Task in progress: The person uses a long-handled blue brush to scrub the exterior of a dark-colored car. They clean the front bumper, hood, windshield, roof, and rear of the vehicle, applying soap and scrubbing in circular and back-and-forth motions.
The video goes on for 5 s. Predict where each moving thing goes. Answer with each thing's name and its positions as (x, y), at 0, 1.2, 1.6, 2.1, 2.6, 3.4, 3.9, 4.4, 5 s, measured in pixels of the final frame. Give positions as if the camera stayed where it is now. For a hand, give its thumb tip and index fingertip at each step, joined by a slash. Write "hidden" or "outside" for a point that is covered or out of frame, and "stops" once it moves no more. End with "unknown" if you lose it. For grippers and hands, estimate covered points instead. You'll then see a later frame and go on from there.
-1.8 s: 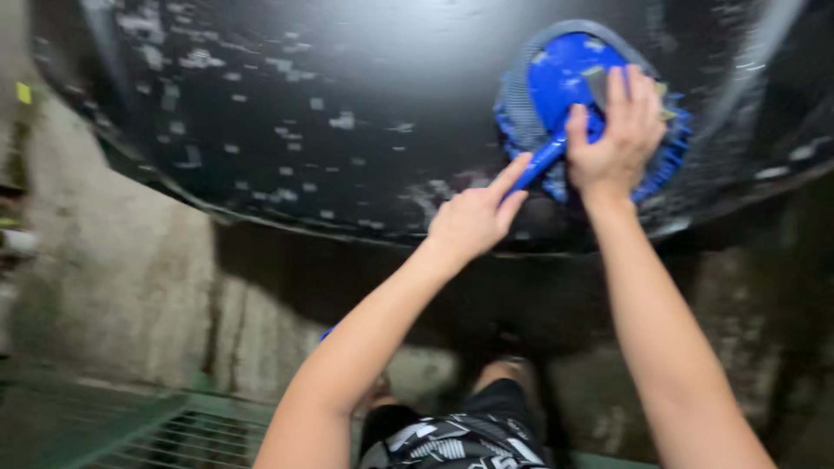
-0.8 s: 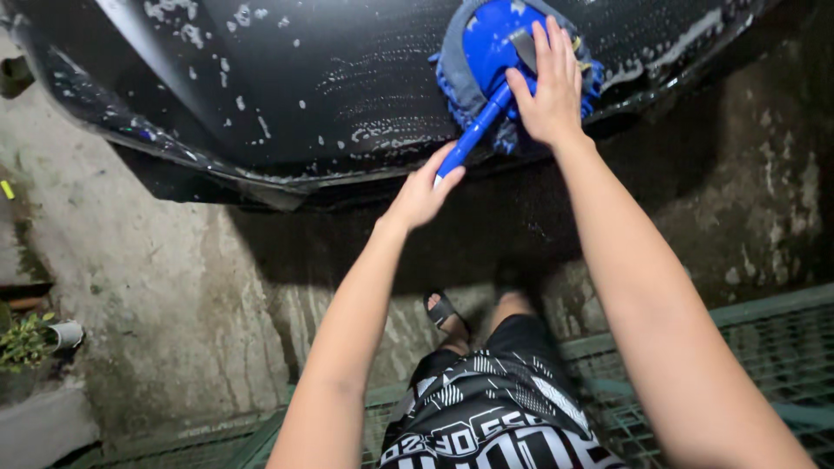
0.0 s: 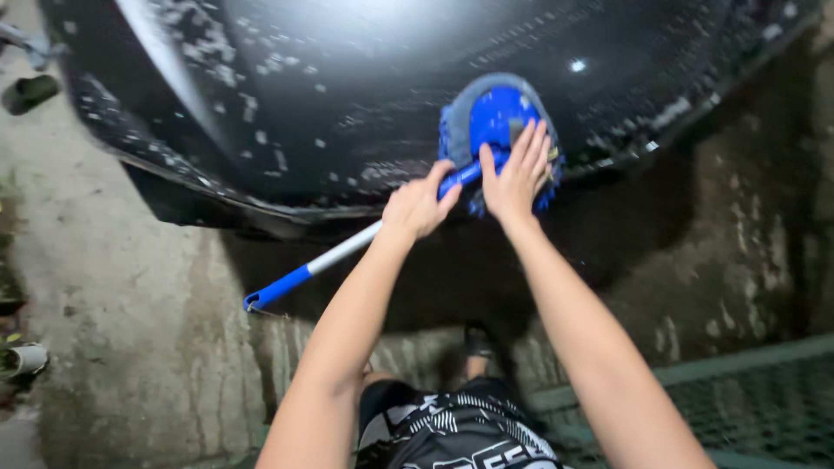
long-handled blue car wash brush: (469, 173) (249, 150) (189, 123) outside outside (148, 109) outside outside outside
left hand: (460, 189)/(449, 166) (239, 169)/(246, 141) (174, 139)/(180, 117) outside outside (127, 126)/(141, 97) outside outside outside
right hand: (482, 150)/(534, 122) (256, 147)/(263, 104) (188, 129)/(185, 74) outside outside (164, 104)/(180, 64) outside outside outside

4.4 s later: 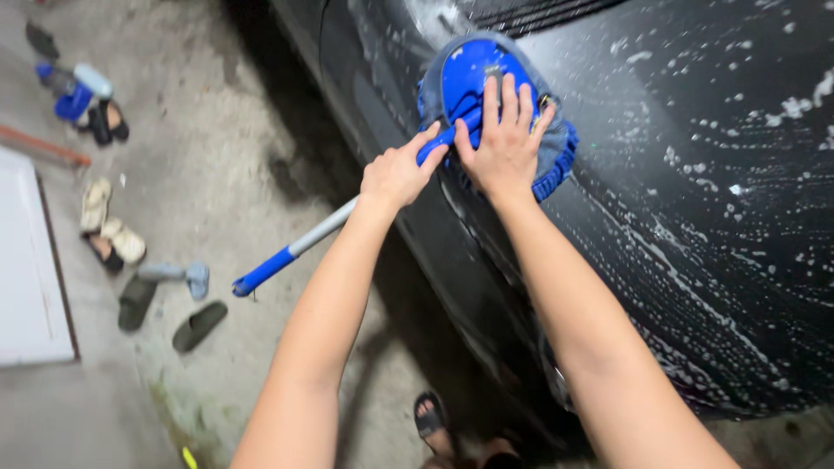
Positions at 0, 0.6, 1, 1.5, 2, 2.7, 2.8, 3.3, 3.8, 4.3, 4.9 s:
long-handled blue car wash brush: (446, 138) (414, 28) outside outside outside outside outside outside outside outside outside
left hand: (445, 150)/(435, 124) (411, 41)/(403, 14) outside outside outside outside outside outside outside outside outside
right hand: (458, 124)/(494, 77) (430, 14)/outside outside outside outside/(445, 6) outside outside/(478, 6) outside outside/(470, 5) (475, 5)/(502, 8) outside

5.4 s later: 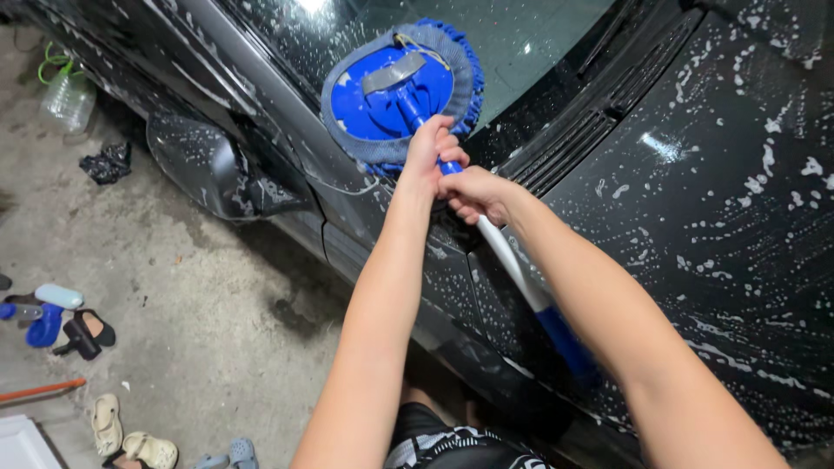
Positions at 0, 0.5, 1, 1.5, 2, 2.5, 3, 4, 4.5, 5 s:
long-handled blue car wash brush: (430, 138) (444, 138) (441, 147) (436, 150) (428, 135) (438, 163) (456, 152) (477, 172) (486, 168) (488, 169)
left hand: (450, 115)/(428, 141) (450, 109)/(442, 128) (446, 112)/(429, 137) (444, 111)/(424, 137) (445, 115)/(431, 136) (443, 119)/(423, 143) (438, 98)/(422, 120) (460, 121)/(447, 143) (447, 115)/(454, 142) (492, 138)/(487, 167)
right hand: (443, 193)/(450, 196) (480, 174)/(488, 167) (459, 167)/(452, 186) (452, 182)/(474, 183) (467, 193)/(480, 193) (447, 204)/(459, 205) (482, 196)/(509, 194) (503, 202)/(516, 195) (528, 212)/(552, 201) (549, 231)/(560, 224)

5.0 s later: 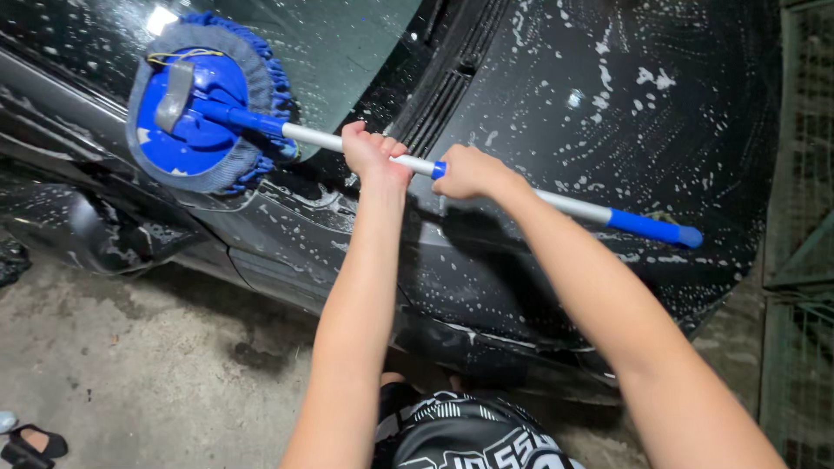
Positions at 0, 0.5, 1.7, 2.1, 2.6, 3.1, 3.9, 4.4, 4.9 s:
long-handled blue car wash brush: (365, 150) (363, 154) (335, 143) (341, 142) (318, 146) (276, 131) (286, 119) (284, 118) (287, 128)
left hand: (359, 121)/(363, 149) (360, 124)/(363, 156) (220, 112)/(259, 106) (223, 107)/(256, 109) (227, 108)/(259, 112) (221, 110)/(257, 113) (224, 99)/(258, 103) (232, 99)/(268, 99) (237, 103)/(271, 105)
right hand: (439, 191)/(448, 183) (446, 193)/(453, 193) (355, 170)/(382, 147) (278, 140)/(294, 118) (276, 139)/(298, 129) (261, 130)/(283, 112) (305, 115)/(324, 155) (292, 132)/(322, 131) (282, 136)/(308, 129)

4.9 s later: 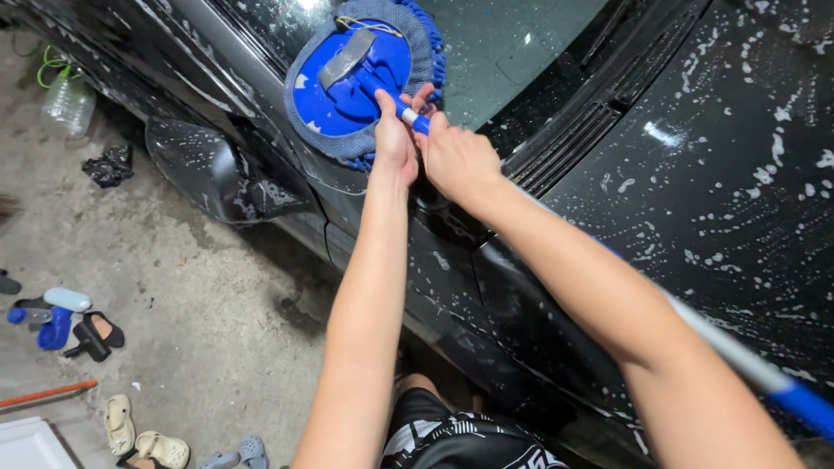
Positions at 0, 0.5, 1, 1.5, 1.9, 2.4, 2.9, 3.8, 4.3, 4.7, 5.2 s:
long-handled blue car wash brush: (420, 125) (384, 98) (389, 96) (485, 150) (450, 145) (424, 93) (415, 122) (408, 172) (448, 241) (399, 86) outside
left hand: (377, 88)/(408, 97) (382, 106)/(433, 107) (426, 121)/(444, 112) (437, 57)/(449, 73) (438, 116)/(458, 126) (443, 97)/(446, 112) (434, 126)/(442, 143) (381, 95)/(399, 113) (469, 257)/(484, 269) (434, 130)/(449, 147) (431, 12)/(439, 39)
right hand: (418, 134)/(443, 132) (400, 110)/(402, 108) (412, 123)/(413, 115) (503, 177)/(506, 200) (467, 181)/(457, 200) (468, 187)/(469, 166) (457, 213)/(458, 165) (400, 199)/(425, 207) (491, 348)/(508, 351) (454, 214)/(472, 223) (447, 90)/(462, 110)

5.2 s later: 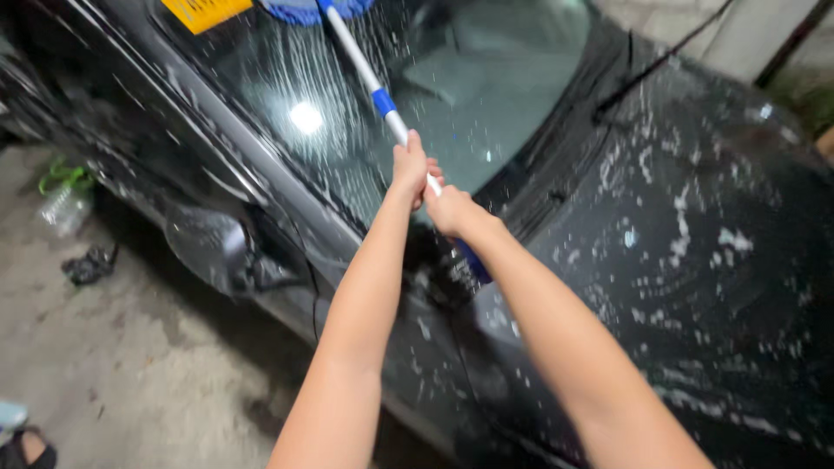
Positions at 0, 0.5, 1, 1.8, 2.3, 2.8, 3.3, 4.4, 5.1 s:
long-handled blue car wash brush: (386, 104) (450, 246) (516, 304) (403, 59) (481, 180) (526, 306) (528, 265) (677, 363) (697, 411)
left hand: (410, 128)/(416, 146) (469, 268)/(478, 285) (563, 352)/(573, 369) (409, 59)/(419, 78) (508, 204)/(515, 216) (561, 354)/(568, 369) (545, 275)/(552, 287) (690, 353)/(710, 365) (721, 408)/(666, 404)
right hand: (424, 180)/(436, 196) (491, 331)/(500, 308) (598, 437)/(608, 444) (426, 106)/(429, 131) (534, 260)/(543, 263) (582, 432)/(591, 442) (568, 343)/(571, 363) (833, 468)/outside outside

